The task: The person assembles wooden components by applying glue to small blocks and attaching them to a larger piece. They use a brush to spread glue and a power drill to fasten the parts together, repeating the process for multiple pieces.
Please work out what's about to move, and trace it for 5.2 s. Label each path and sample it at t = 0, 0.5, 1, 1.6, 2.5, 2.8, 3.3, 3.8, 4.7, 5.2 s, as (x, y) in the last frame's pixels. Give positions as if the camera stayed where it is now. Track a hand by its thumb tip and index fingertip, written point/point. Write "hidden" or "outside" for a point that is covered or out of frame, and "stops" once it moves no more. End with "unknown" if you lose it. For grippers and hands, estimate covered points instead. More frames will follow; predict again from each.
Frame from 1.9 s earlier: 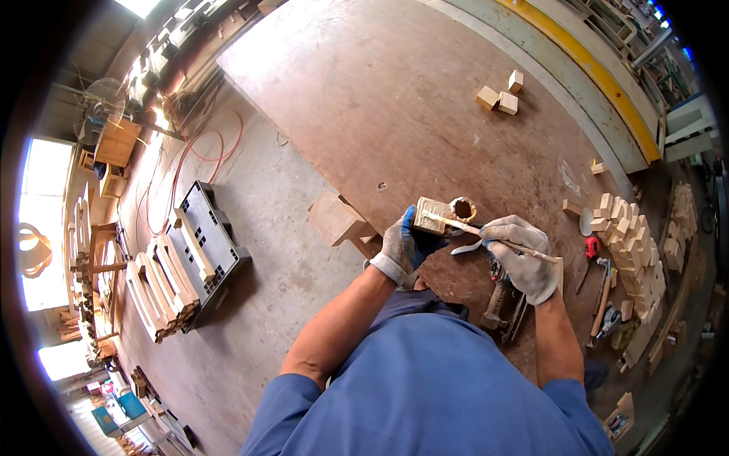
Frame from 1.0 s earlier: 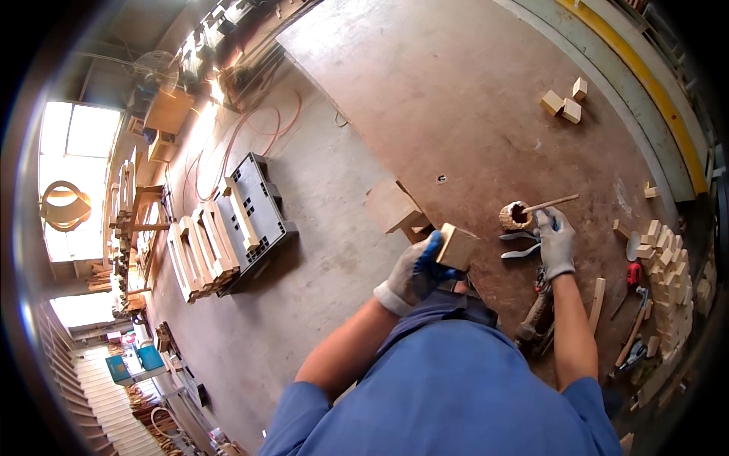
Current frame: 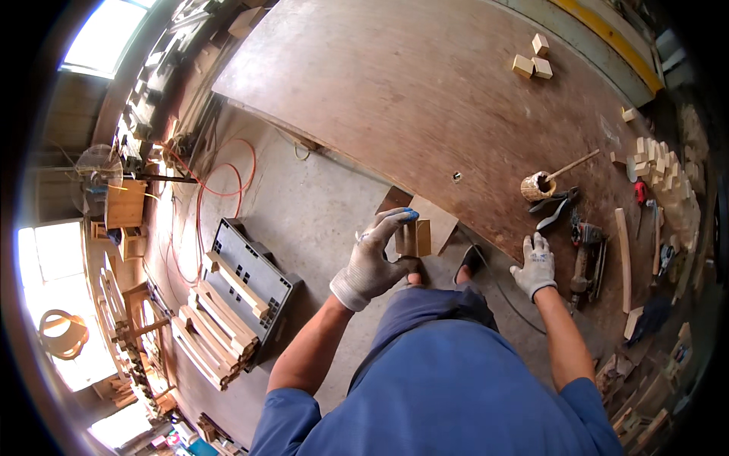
pneumatic nail gun: (585, 251) (585, 251) (585, 251) (585, 251) (585, 251) (585, 251) (585, 251) (586, 244) (557, 254) (505, 263)
left hand: (411, 257)/(411, 214) (405, 250)/(430, 220) (409, 245)/(436, 217) stops

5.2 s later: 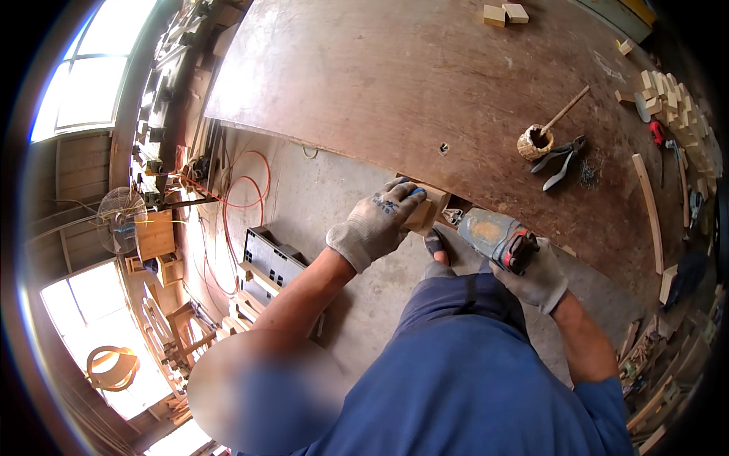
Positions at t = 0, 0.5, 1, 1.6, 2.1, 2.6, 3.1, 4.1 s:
pneumatic nail gun: (496, 238) (489, 236) (482, 233) (481, 232) (480, 245) (476, 248) (474, 248) (487, 252)
right hand: (494, 265)/(494, 246) (489, 262)/(486, 243) (482, 263)/(483, 243) (482, 263)/(485, 238) (483, 273)/(482, 254) (478, 275)/(478, 256) (476, 273)/(477, 255) (488, 280)/(488, 261)

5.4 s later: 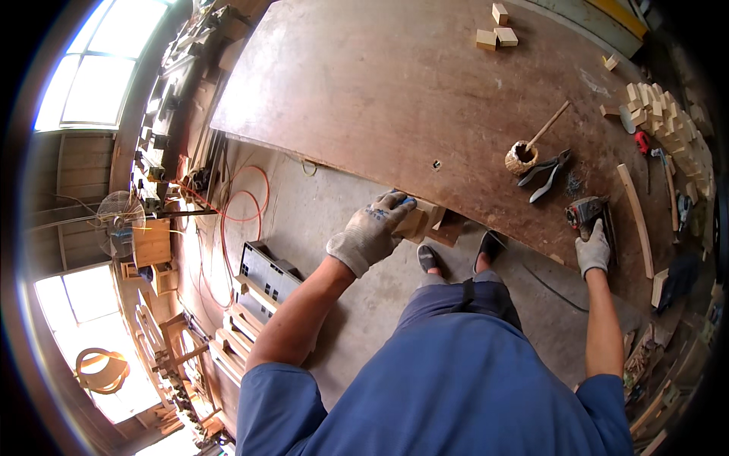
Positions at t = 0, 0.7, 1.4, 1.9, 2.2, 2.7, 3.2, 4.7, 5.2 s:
small square wooden block: (410, 222) (408, 220) (396, 230) (391, 234) (392, 233) (402, 237) (406, 217) stops
long wooden furniture leg: (429, 217) (425, 219) (417, 219) (412, 222) (411, 220) (422, 222) (426, 222) (424, 222) (410, 227)
pneumatic nail gun: (589, 218) (590, 217) (588, 216) (589, 217) (589, 216) (588, 217) (589, 217) (588, 217) (576, 231)
left hand: (399, 235)/(414, 203) (412, 244)/(391, 186) (400, 251)/(376, 195) (423, 250)/(370, 228) (422, 246)/(378, 232) (407, 260)/(388, 216) (384, 229)/(394, 189) (392, 241)/(379, 193) (433, 286)/(412, 261)
right hand: (580, 239)/(600, 217) (582, 238)/(602, 216) (581, 239)/(601, 217) (582, 239)/(602, 217) (582, 238)/(602, 216) (582, 239)/(602, 217) (583, 239)/(603, 217) (579, 232)/(593, 208) (533, 167)/(567, 166)

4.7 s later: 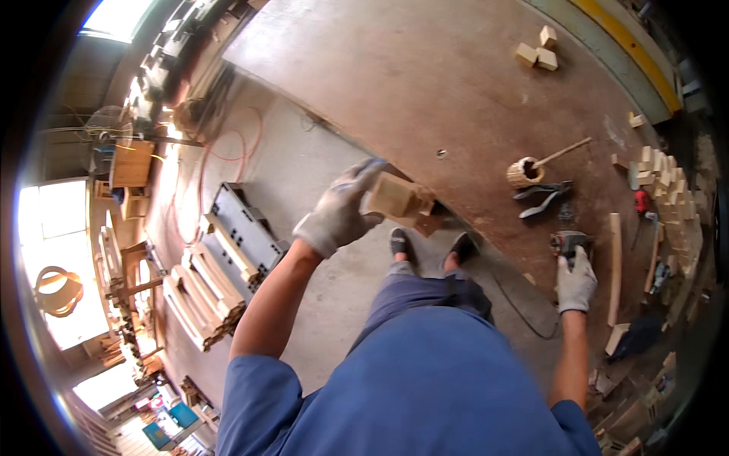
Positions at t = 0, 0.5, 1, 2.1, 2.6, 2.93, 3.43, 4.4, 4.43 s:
small square wooden block: (391, 196) (394, 196) (394, 196) (410, 198) stops
long wooden furniture leg: (413, 205) (396, 207) stops
grey-handled pliers: (543, 196) (543, 196) (539, 195) (380, 256) (374, 268) (375, 265) (377, 278) (381, 263) (381, 260)
left hand: (378, 216)/(378, 165) (405, 271)/(389, 241) (388, 258)/(376, 231) (408, 193)/(419, 177) stops
right hand: (557, 260)/(576, 242) (530, 185)/(562, 196) (534, 199)/(542, 211) (435, 266)/(432, 272) (421, 280)/(426, 285) (419, 274)/(424, 281) stops

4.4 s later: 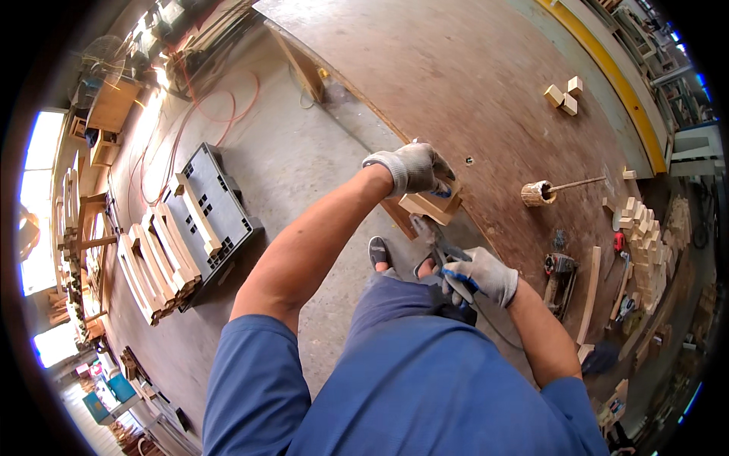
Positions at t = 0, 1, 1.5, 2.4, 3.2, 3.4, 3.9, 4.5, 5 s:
small square wooden block: (443, 195) (443, 196) (444, 192) (445, 192) (436, 188) (446, 189) (452, 191) (458, 190) (455, 172)
long wooden furniture leg: (420, 206) (422, 207) (435, 212) (436, 212) (428, 207) (441, 211) (411, 196) (411, 196) (413, 212)
grey-handled pliers: (442, 247) (504, 253) (526, 226) stops
left hand: (440, 191)/(449, 179) (440, 191)/(448, 179) (423, 201)/(447, 182) (428, 198)/(443, 186) (435, 154)/(441, 118) (447, 202)/(454, 172) (463, 240)/(472, 211) (467, 244)/(475, 211) (463, 254)/(455, 230)
right hand: (447, 267)/(443, 277) (503, 262)/(497, 267) (519, 245)/(541, 229) (518, 244)/(540, 224) (559, 289)/(575, 280) (545, 288)/(563, 278) (558, 292)/(571, 278) (557, 297)/(569, 284) (547, 254)/(553, 248)

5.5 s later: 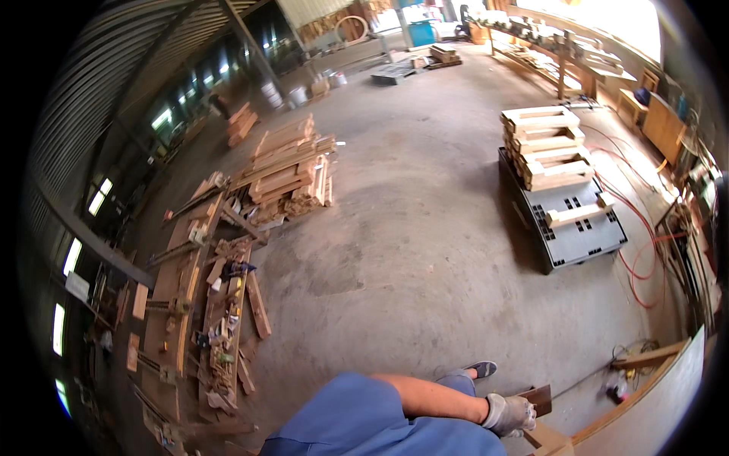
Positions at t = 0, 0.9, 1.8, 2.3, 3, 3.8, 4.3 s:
small square wooden block: outside outside outside outside outside (561, 450) outside
long wooden furniture leg: (547, 440) (542, 430) (563, 427) (565, 426) (565, 426) (551, 449) (545, 449)
left hand: (515, 435)/(520, 428) (489, 423)/(500, 418) (525, 449)/(554, 442) (525, 450)/(552, 443) (527, 448)/(552, 441) (577, 441)/(587, 441) (556, 443)/outside
right hand: outside outside outside outside (537, 455)/outside outside outside

